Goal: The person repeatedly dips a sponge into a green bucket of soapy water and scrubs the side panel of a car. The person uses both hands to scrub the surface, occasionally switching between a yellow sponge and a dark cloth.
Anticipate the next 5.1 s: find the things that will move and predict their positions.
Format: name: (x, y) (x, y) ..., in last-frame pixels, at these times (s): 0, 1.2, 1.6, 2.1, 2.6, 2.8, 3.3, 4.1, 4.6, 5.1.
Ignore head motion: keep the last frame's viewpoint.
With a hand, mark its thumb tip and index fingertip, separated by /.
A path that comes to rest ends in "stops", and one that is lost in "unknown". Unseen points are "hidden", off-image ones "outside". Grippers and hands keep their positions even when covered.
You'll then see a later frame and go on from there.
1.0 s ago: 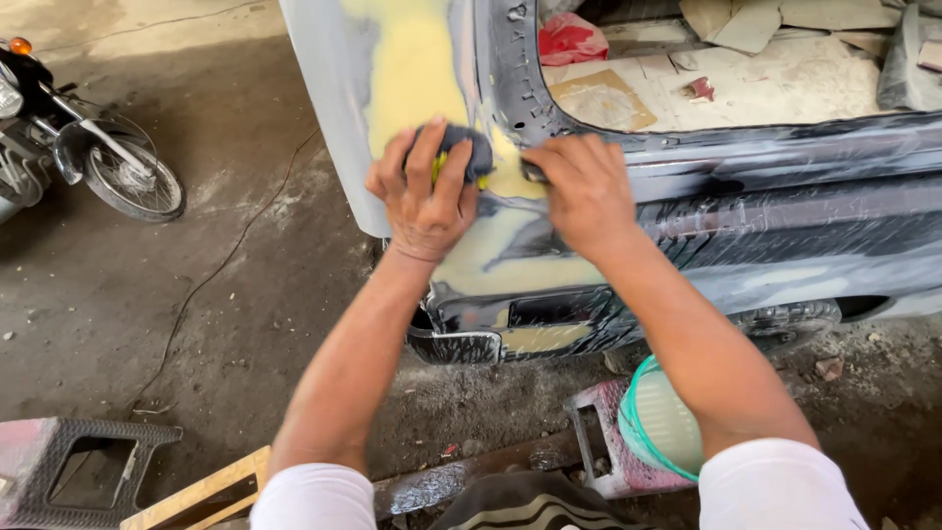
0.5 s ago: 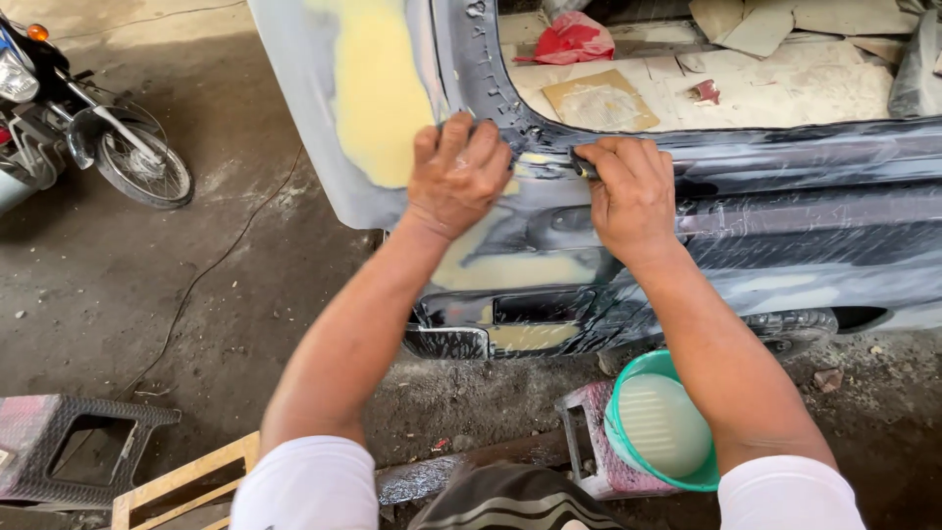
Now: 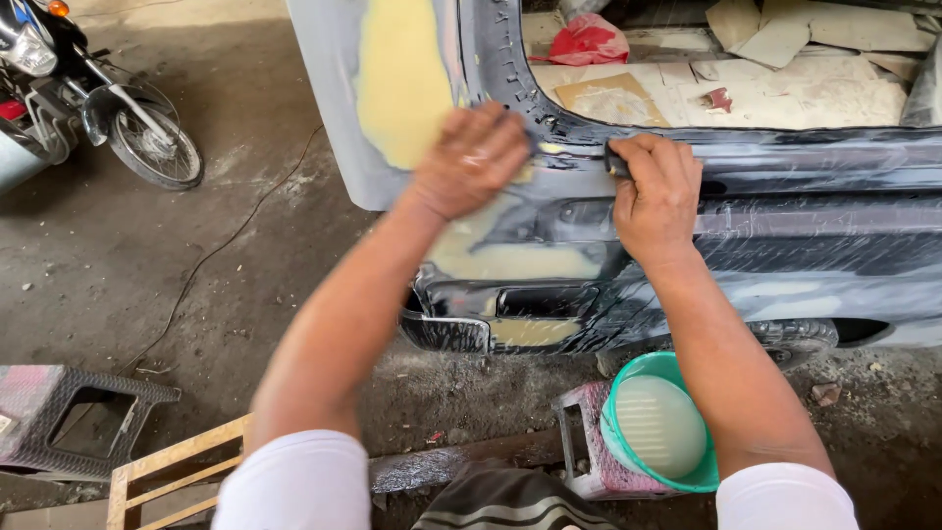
dark gray cloth bunched with yellow sponge: (508, 147) (428, 140) (430, 145) (431, 141) (432, 147) (429, 145) (431, 146) (429, 150) (422, 142) (421, 136)
small black sanding block: (620, 159) (515, 164) (528, 178) (527, 175) (490, 179) (513, 209) (534, 214) (502, 209) (499, 197) (545, 195)
left hand: (517, 158)/(523, 139) (439, 157)/(430, 132) (442, 157)/(434, 135) (444, 159)/(435, 136) (445, 160)/(435, 138) (441, 161)/(434, 136) (441, 159)/(433, 136) (441, 162)/(432, 138) (439, 158)/(420, 131) (438, 153)/(425, 127)
right hand: (628, 176)/(617, 143) (526, 175)/(509, 141) (545, 180)/(521, 149) (540, 186)/(517, 162) (512, 195)/(490, 165) (525, 215)/(502, 188) (538, 215)/(516, 194) (512, 214)/(487, 188) (508, 198)/(485, 174) (560, 207)/(534, 182)

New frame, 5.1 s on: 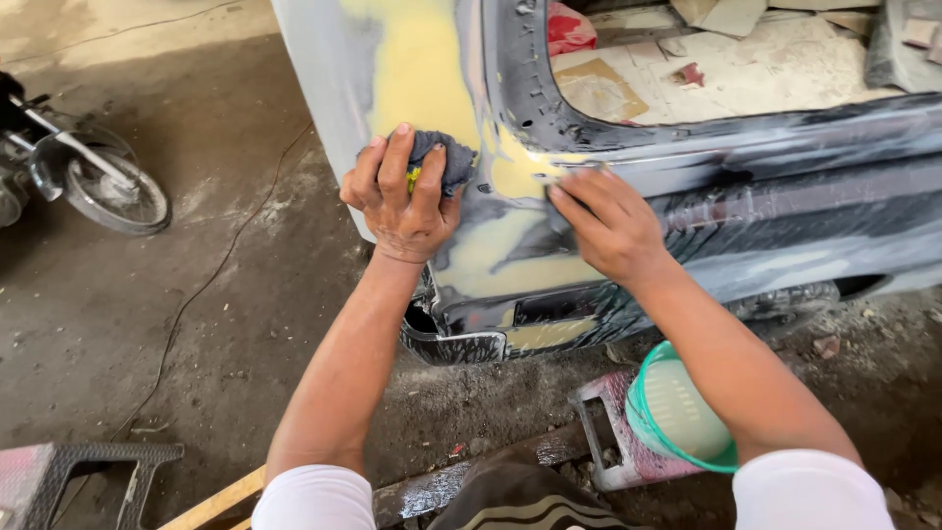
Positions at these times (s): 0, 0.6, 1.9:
dark gray cloth bunched with yellow sponge: (436, 160) (524, 181) (587, 298)
small black sanding block: (564, 203) (629, 180) (673, 311)
left hand: (453, 175)/(440, 151) (548, 187)/(546, 167) (583, 308)/(586, 284)
right hand: (578, 212)/(553, 191) (638, 203)/(627, 167) (677, 304)/(678, 290)

